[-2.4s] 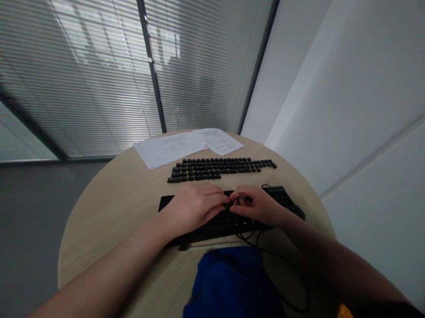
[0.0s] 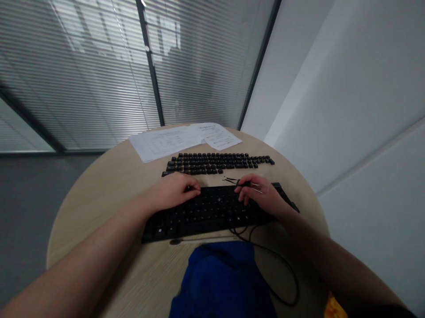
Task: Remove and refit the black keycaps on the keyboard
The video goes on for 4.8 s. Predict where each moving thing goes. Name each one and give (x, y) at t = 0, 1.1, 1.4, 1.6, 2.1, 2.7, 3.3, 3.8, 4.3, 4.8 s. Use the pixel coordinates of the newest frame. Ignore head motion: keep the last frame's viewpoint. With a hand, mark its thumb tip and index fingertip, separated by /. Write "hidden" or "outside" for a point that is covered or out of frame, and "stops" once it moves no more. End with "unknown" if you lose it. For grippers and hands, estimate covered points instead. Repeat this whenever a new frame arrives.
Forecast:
wire keycap puller with black handle: (245, 184) (247, 192) (244, 195) (244, 196) (243, 199) (243, 202) (246, 193) (247, 192) (242, 197) (248, 192)
black keycap: hidden hidden hidden hidden hidden hidden (230, 209) (228, 205) (223, 215) (219, 204)
left hand: (198, 192)/(199, 196) (198, 193)/(200, 195) (199, 196)/(199, 197) (202, 204)/(198, 204) (202, 205)/(199, 205) (202, 205)/(198, 205) (201, 205)/(199, 205) (224, 210)/(230, 205) (222, 220)/(225, 217) (219, 208)/(217, 205)
right hand: (240, 189)/(240, 186) (246, 186)/(243, 197) (241, 190)/(242, 200) (240, 192)/(240, 202) (238, 201)/(239, 209) (233, 208)/(239, 214) (247, 184)/(244, 195) (251, 179)/(245, 191) (244, 185)/(238, 199) (247, 179)/(244, 195)

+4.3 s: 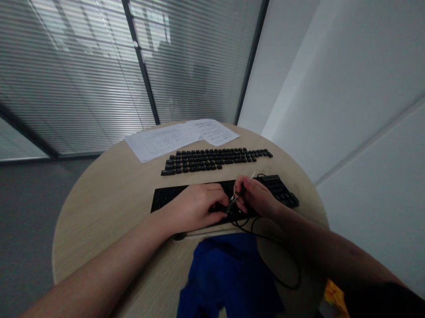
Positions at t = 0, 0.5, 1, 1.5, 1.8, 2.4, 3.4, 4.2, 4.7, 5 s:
wire keycap puller with black handle: (242, 190) (248, 185) (252, 183) (245, 196) (253, 171) hidden hidden (271, 172) (260, 176) (251, 182)
black keycap: (224, 208) (220, 198) (222, 194) (228, 202) (237, 174) (224, 167) stops
left hand: (224, 214)/(226, 211) (220, 202)/(217, 199) (220, 197)/(221, 194) (225, 204)/(229, 203) (208, 187)/(210, 187) (199, 184)/(197, 189) (198, 184)/(196, 188) (199, 187)/(196, 191) (199, 193)/(198, 196) (202, 201)/(200, 202)
right hand: (243, 178)/(238, 192) (246, 173)/(244, 188) (243, 181)/(237, 181) (228, 207)/(228, 202) (239, 177)/(238, 174) (227, 169)/(226, 167) (226, 169)/(225, 167) (278, 148)/(255, 171) (256, 181)/(250, 178) (240, 186)/(245, 190)

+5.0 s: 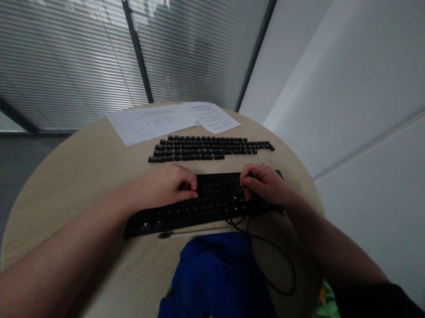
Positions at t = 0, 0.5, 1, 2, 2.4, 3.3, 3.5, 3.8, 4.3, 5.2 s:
wire keycap puller with black handle: (250, 178) (249, 181) (248, 184) (248, 187) (248, 191) (251, 187) (254, 190) (273, 179) (245, 179) (259, 187)
black keycap: hidden hidden hidden hidden hidden hidden hidden (242, 191) (223, 193) (219, 194)
left hand: (193, 194)/(191, 195) (194, 201)/(191, 199) (195, 200)/(191, 199) (194, 200)/(191, 198) (195, 200)/(191, 199) (194, 201)/(190, 198) (195, 200)/(192, 198) (194, 201)/(192, 199) (215, 199)/(224, 190) (213, 197)/(219, 193)
right hand: (239, 182)/(242, 186) (237, 188)/(242, 190) (238, 193)/(243, 194) (235, 203)/(242, 202) (234, 209)/(243, 209) (241, 201)/(244, 201) (242, 204)/(247, 205) (270, 182)/(264, 184) (248, 168)/(240, 179) (258, 163)/(245, 190)

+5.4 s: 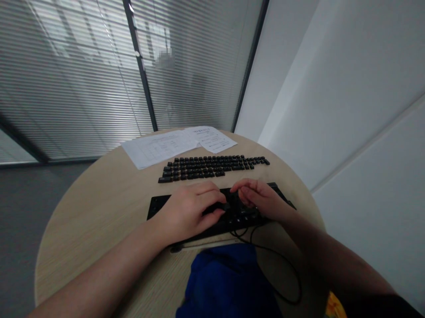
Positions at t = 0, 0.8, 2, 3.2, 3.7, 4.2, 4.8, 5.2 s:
wire keycap puller with black handle: (249, 198) hidden hidden (258, 190) (258, 193) (258, 194) (257, 197) (257, 199)
black keycap: (226, 206) (235, 173) (227, 174) stops
left hand: (221, 209)/(225, 205) (208, 198)/(208, 200) (207, 200)/(206, 205) (208, 214)/(213, 196) (209, 220)/(215, 197) stops
right hand: (237, 190)/(231, 195) (237, 175)/(237, 173) (230, 176)/(231, 175) (258, 193)/(252, 189) (254, 189)/(257, 196) (253, 194)/(256, 200) (250, 203)/(254, 206) (247, 205)/(251, 208)

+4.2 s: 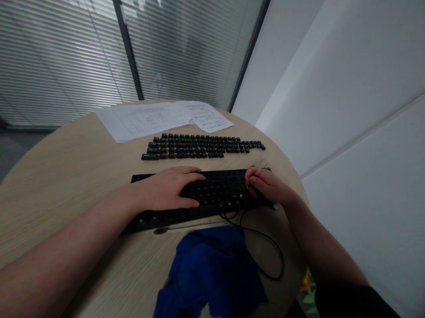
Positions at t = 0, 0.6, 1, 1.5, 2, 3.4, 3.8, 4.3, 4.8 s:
wire keycap puller with black handle: (251, 178) (250, 181) (249, 184) (256, 186) (256, 189) (254, 190) (253, 188) (253, 189) (257, 187)
right hand: (246, 179)/(248, 185) (241, 187)/(245, 191) (238, 189)/(242, 193) (248, 187)/(248, 192) (252, 185)/(253, 193) (247, 187)/(249, 195) (247, 184)/(248, 193) (242, 189)/(238, 191) (245, 186)/(243, 189)

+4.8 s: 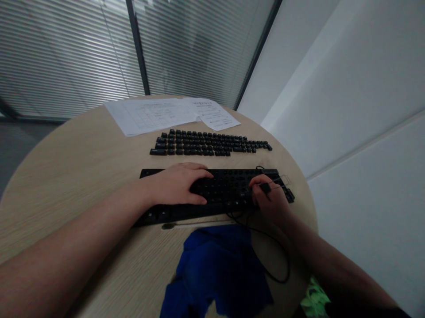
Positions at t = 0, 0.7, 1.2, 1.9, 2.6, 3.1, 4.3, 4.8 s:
wire keycap puller with black handle: (264, 187) (267, 187) (280, 181) (264, 190) (265, 192) (267, 187) (284, 179) (279, 179)
black keycap: hidden hidden (249, 188) (244, 185) (244, 185) (246, 186) (259, 170) (256, 171)
left hand: (204, 201)/(212, 177) (205, 201)/(213, 178) (205, 201)/(212, 177) (203, 198)/(210, 177) (203, 200)/(209, 176) (205, 199)/(210, 176) (231, 204)/(240, 197) (224, 196)/(227, 191)
right hand: (252, 186)/(249, 189) (254, 185)/(253, 188) (266, 178)/(265, 180) (251, 195)/(251, 191) (248, 197)/(252, 194) (250, 192)/(258, 186) (263, 179)/(277, 175) (260, 179)/(272, 174)

